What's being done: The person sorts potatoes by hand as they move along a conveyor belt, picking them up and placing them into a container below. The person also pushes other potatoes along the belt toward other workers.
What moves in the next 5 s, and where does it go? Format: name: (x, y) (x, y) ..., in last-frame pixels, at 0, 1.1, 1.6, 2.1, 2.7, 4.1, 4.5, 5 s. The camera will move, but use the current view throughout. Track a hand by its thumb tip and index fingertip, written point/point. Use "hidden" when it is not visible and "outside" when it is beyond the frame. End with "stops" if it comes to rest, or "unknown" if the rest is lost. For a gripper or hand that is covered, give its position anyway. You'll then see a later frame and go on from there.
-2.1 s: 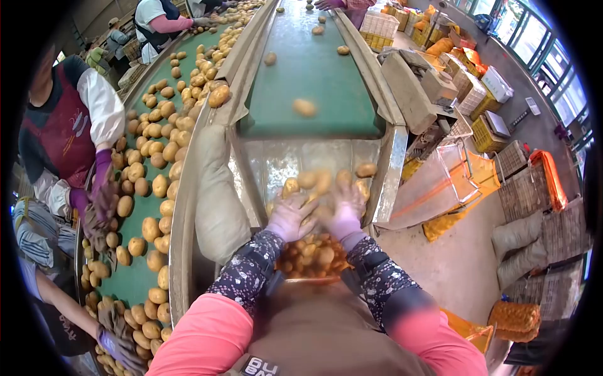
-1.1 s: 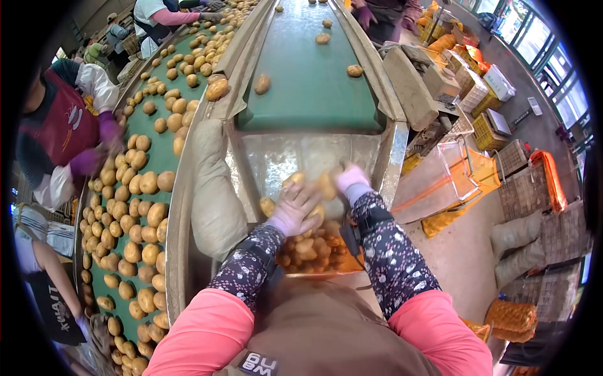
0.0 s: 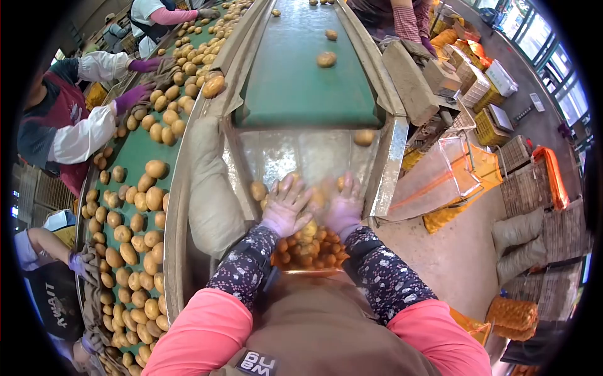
left hand: (309, 215)/(309, 189) (309, 215)/(309, 190) (309, 214)/(309, 190) (309, 205)/(301, 179) (309, 214)/(304, 186) (312, 214)/(304, 181) (313, 208)/(309, 182) (305, 205)/(295, 182)

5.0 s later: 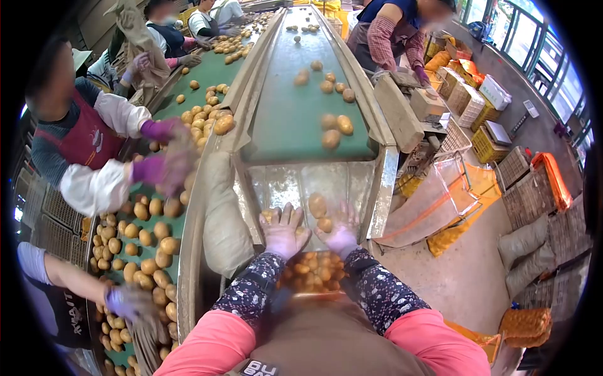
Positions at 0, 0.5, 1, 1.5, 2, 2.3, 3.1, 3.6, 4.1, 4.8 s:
oval tan potato: (345, 124) (345, 124) (334, 201) (335, 196) (334, 202) hidden hidden hidden hidden hidden
left hand: (307, 232)/(298, 211) (323, 247)/(331, 231) (323, 257)/(333, 241) (322, 253)/(332, 236) (323, 254)/(330, 237) (319, 254)/(321, 239) (310, 240)/(314, 220) (307, 232)/(302, 210) (306, 228)/(300, 207) (311, 237)/(309, 213)
right hand: (317, 231)/(330, 201) (332, 210)/(358, 196) (325, 205)/(332, 191) (346, 188)/(330, 191) (334, 199)/(332, 191) (285, 217)/(291, 194) (321, 229)/(333, 204) (313, 217)/(320, 211) (317, 216)/(330, 194) (317, 225)/(325, 209)

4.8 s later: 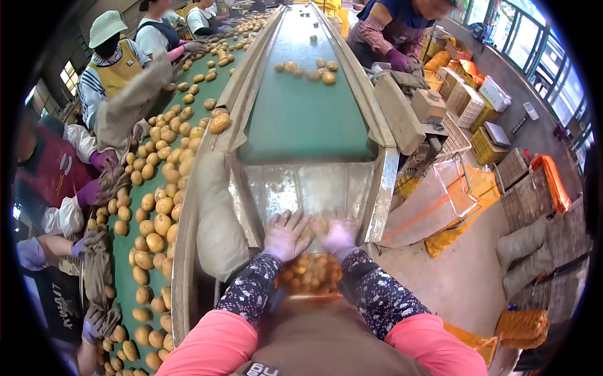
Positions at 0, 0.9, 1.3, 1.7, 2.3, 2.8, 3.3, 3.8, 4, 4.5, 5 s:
golden potato: hidden hidden hidden hidden (360, 203) (360, 203) (360, 203) (354, 206) (349, 205) (337, 211) hidden
left hand: (308, 239)/(306, 215) (307, 239)/(307, 216) (308, 239)/(306, 216) (308, 239)/(307, 216) (309, 243)/(309, 218) (309, 243)/(309, 220) (310, 250)/(312, 228) (314, 253)/(324, 234) stops
right hand: (314, 227)/(323, 211) (314, 230)/(322, 208) (314, 230)/(327, 201) (316, 227)/(339, 199) (321, 222)/(347, 195) (322, 219)/(342, 194) (324, 227)/(333, 205) (330, 215)/(343, 198) (330, 218)/(338, 205) (333, 216)/(339, 199) (333, 201)/(339, 190)

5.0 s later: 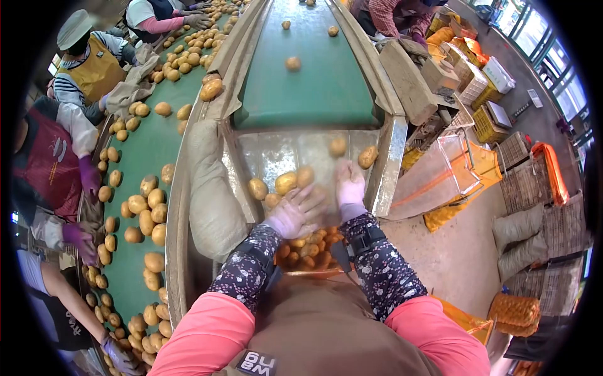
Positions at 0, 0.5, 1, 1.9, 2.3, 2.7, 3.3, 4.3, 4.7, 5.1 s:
round brown potato: (293, 63) (293, 63) (293, 63) (293, 63) (329, 175) (328, 183) (332, 181) (335, 184) (363, 185) (557, 100)
oblong brown potato: (367, 156) (342, 167) hidden hidden hidden hidden hidden hidden hidden hidden
large yellow potato: (286, 182) (286, 182) (294, 189) (304, 193) hidden hidden hidden hidden hidden hidden
left hand: (316, 226)/(328, 205) (314, 223)/(321, 198) (306, 202)/(295, 177) (300, 196)/(295, 178) (312, 219)/(316, 197) (316, 233)/(323, 216) (316, 235)/(324, 217) (317, 235)/(324, 220) stops
right hand: (336, 171)/(342, 159) (332, 169)/(346, 154) (316, 199)/(327, 178) (317, 201)/(336, 175) (317, 190)/(314, 174) (328, 189)/(322, 174) (317, 186)/(322, 172) (338, 166)/(317, 180) (339, 175)/(335, 166) (526, 98)/(558, 103)

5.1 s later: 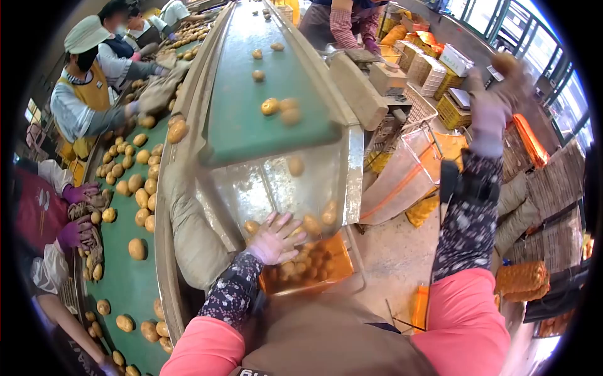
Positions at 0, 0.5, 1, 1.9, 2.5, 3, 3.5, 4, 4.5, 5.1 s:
yellow potato: (270, 106) (270, 106) (263, 169) (262, 180) (284, 198) (292, 198) (292, 201) hidden hidden hidden
left hand: (297, 253)/(303, 234) (296, 252)/(299, 234) (295, 252)/(297, 237) (294, 254)/(301, 236) (291, 249)/(295, 231) (297, 252)/(299, 235) (296, 251)/(296, 231) (284, 229)/(277, 207) (286, 237)/(277, 215) (291, 245)/(283, 220)
right hand: (469, 73)/(503, 66) (291, 181)/(288, 151) (275, 181)/(266, 170) (276, 170)/(263, 168) (283, 180)/(276, 181) (286, 208)/(296, 185) (300, 220)/(305, 199) (290, 203)/(302, 181) (288, 223)/(293, 200) (291, 219)/(300, 198)

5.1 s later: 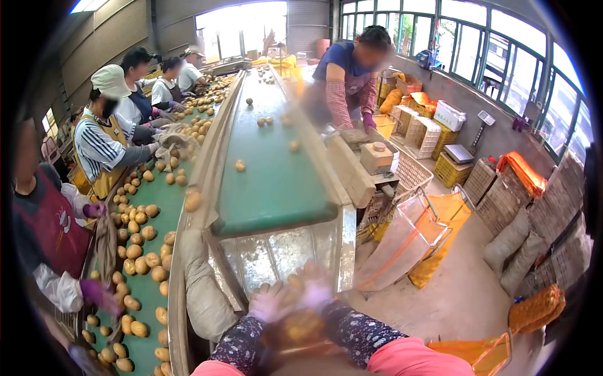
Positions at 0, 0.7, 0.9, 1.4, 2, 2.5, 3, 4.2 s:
left hand: (293, 309)/(285, 288) (292, 308)/(286, 287) (291, 308)/(286, 286) (289, 307)/(286, 284) (287, 307)/(284, 283) (291, 304)/(288, 283) (292, 316)/(297, 289) (292, 312)/(302, 295)
right hand: (293, 287)/(301, 269) (294, 286)/(299, 273) (295, 286)/(299, 274) (294, 288)/(300, 273) (296, 287)/(305, 263) (296, 285)/(301, 265) (301, 284)/(301, 270) (310, 262)/(311, 250)

